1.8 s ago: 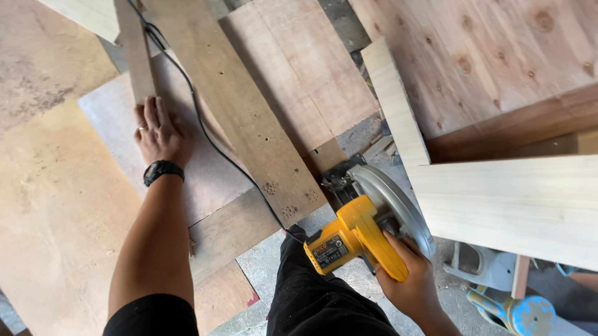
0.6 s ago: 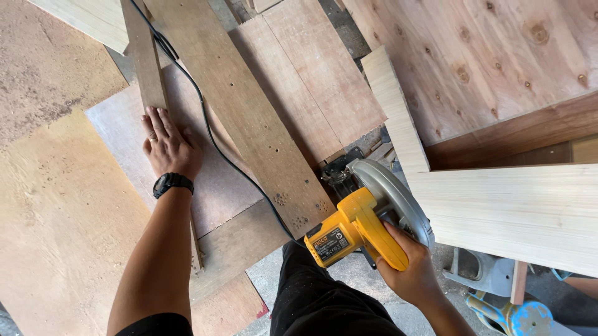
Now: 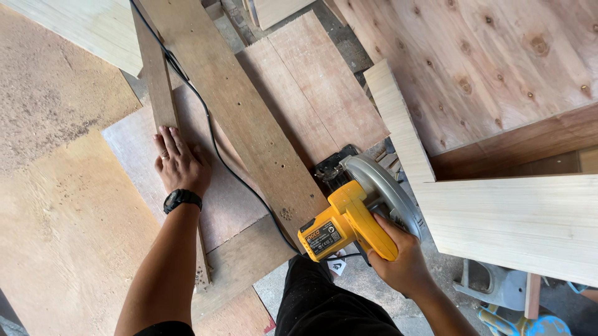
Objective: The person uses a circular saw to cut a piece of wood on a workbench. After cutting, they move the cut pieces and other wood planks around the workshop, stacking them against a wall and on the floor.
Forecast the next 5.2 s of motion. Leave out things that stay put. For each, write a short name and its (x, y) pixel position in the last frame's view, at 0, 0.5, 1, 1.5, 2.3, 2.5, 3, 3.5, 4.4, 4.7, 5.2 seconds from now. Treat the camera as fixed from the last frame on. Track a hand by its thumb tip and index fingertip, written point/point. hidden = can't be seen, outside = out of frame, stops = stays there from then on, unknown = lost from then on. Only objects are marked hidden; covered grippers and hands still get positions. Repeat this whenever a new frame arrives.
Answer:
yellow circular saw: (360, 211) (348, 193) (339, 182) (331, 167) (316, 144) (313, 138) (303, 120) (294, 107) (273, 82) (268, 75) (257, 57)
braced wooden T-square saw guide: (248, 121) (241, 119) (239, 117) (239, 115) (236, 112) (235, 112) (236, 106) (231, 95) (228, 100) (235, 119) (239, 112)
left hand: (196, 152)/(172, 134) (198, 155)/(174, 134) (198, 156)/(174, 134) (200, 157)/(176, 135) (200, 157)/(177, 134) (201, 156)/(177, 133) (202, 154)/(178, 131) (202, 156)/(179, 133) (202, 158)/(180, 134) stops
right hand: (371, 255)/(373, 221) (360, 238)/(360, 204) (349, 224)/(350, 191) (339, 211)/(341, 176) (320, 182)/(325, 147) (318, 176)/(322, 141) (304, 154)/(307, 120) (294, 139)/(296, 106) (271, 108)/(275, 76) (266, 99)/(268, 68) (255, 80)/(255, 47)

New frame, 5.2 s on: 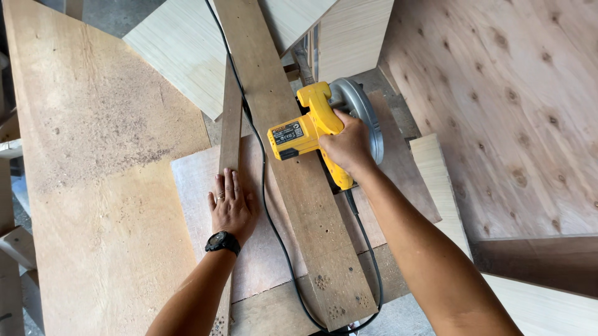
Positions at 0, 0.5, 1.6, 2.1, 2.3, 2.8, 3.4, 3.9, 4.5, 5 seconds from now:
yellow circular saw: (325, 127) (313, 100) (314, 101) (312, 101) (315, 101) (314, 100) (316, 98) (317, 94) (421, 56) (450, 89)
black power cord: (264, 201) (264, 201) (264, 201) (262, 218) (262, 214) (327, 179) (335, 164) (346, 127) (368, 100) (326, 98)
braced wooden T-square saw guide: (294, 168) (292, 164) (289, 151) stops
left hand: (250, 204)/(236, 178) (252, 207)/(237, 180) (326, 279)/(295, 277) (317, 306)/(300, 306) (312, 310)/(302, 305) (388, 298)/(381, 287) (486, 304)/(482, 293) (552, 244)/(537, 232) (547, 167)/(536, 166) (459, 188)/(437, 178)
right hand: (320, 147)/(325, 117) (307, 114)/(307, 87) (313, 116)/(308, 88) (310, 113)/(314, 86) (310, 109)/(313, 87) (315, 110)/(315, 85) (309, 109)/(318, 75) (318, 102)/(323, 70) (428, 59)/(418, 36) (451, 90)/(446, 77)

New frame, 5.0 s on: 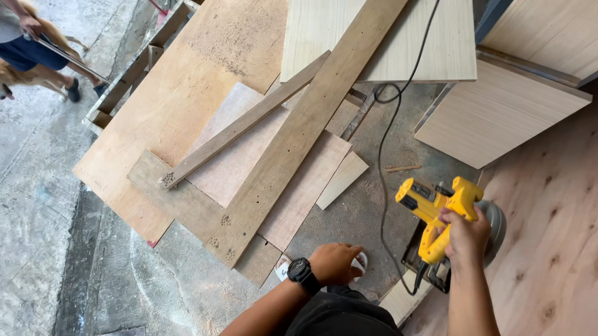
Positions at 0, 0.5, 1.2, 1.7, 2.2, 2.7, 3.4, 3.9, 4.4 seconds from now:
yellow circular saw: (448, 219) (438, 231) (465, 199) (469, 192) (472, 185) (462, 190) (456, 188) stops
left hand: (363, 280)/(363, 260) (357, 268)/(354, 252) (390, 212)/(388, 201) (428, 215)/(422, 206) (418, 216)/(413, 206) (398, 232)/(392, 224) (401, 222)/(400, 222) (340, 222)/(337, 212) (289, 213)/(255, 187)
right hand: (445, 219)/(456, 208) (434, 232)/(445, 220) (466, 197)/(466, 198) (466, 194)/(476, 193) (464, 191)/(477, 187) (447, 198)/(463, 190) (430, 180)/(429, 178) (362, 162)/(359, 156) (335, 182)/(337, 185)

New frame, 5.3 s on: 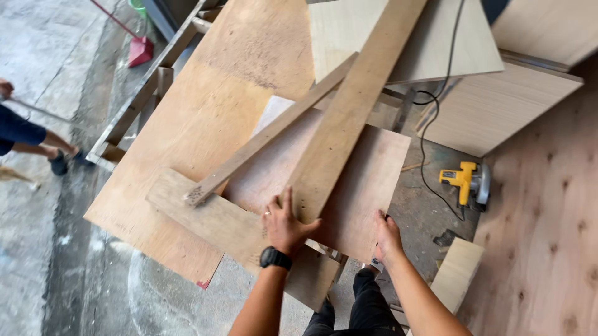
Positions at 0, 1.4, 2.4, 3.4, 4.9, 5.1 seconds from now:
rectangular plywood panel: (318, 177) outside outside outside outside outside
braced wooden T-square saw guide: (346, 117) (304, 127) stops
left hand: (320, 228)/(289, 190) (325, 268)/(319, 244) outside outside outside outside
right hand: (381, 208)/(378, 211) outside outside outside outside outside

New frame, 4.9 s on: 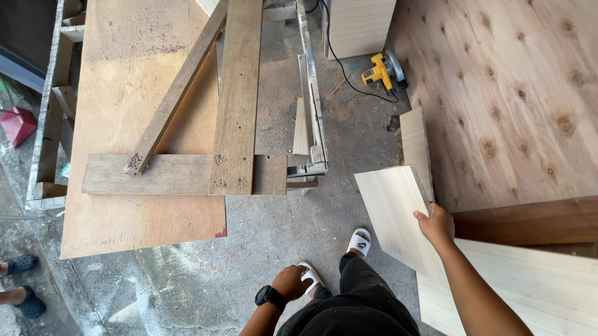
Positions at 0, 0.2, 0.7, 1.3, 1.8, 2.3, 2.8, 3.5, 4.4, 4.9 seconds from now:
rectangular plywood panel: (397, 217) (395, 207) (405, 166) (409, 71) (393, 12) (370, 22) (365, 19) stops
left hand: (313, 284)/(312, 273) (323, 274)/(316, 269) (379, 221)/(376, 215) (384, 134)/(375, 133) (380, 67)/(373, 70) (384, 61)/(375, 64) (381, 76)/(371, 79) (375, 91)/(368, 87) (361, 187)/(354, 176) (303, 199)/(297, 188)
right hand: (417, 216)/(421, 218) (417, 206)/(421, 210) (423, 159)/(427, 157) (418, 57)/(420, 49) outside (367, 10)/(359, 14) (371, 13)/(370, 12) (376, 58)/(371, 62) (387, 162)/(380, 161) (351, 191)/(347, 190)

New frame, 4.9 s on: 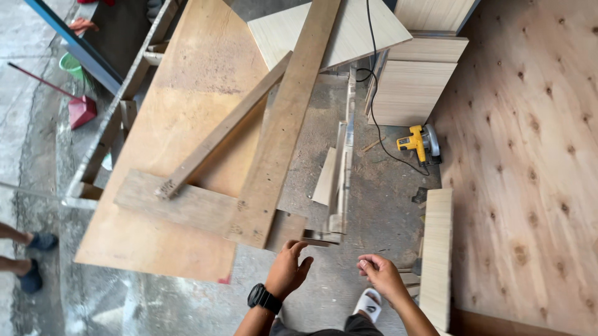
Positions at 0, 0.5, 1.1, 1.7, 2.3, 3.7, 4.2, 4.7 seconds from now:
braced wooden T-square saw guide: (282, 131) (281, 135) (283, 131) (283, 134) (283, 141) (311, 228) (343, 307) outside
left hand: (311, 263)/(309, 250) (249, 232)/(240, 206) (251, 233)/(244, 210) (250, 232)/(243, 210) (229, 255)/(242, 204) outside (306, 292)/(312, 282) outside
right hand: (361, 266)/(358, 264) (272, 243)/(286, 212) (275, 250)/(284, 222) (275, 250)/(283, 222) (283, 237)/(294, 217) (312, 289)/(315, 309) outside outside

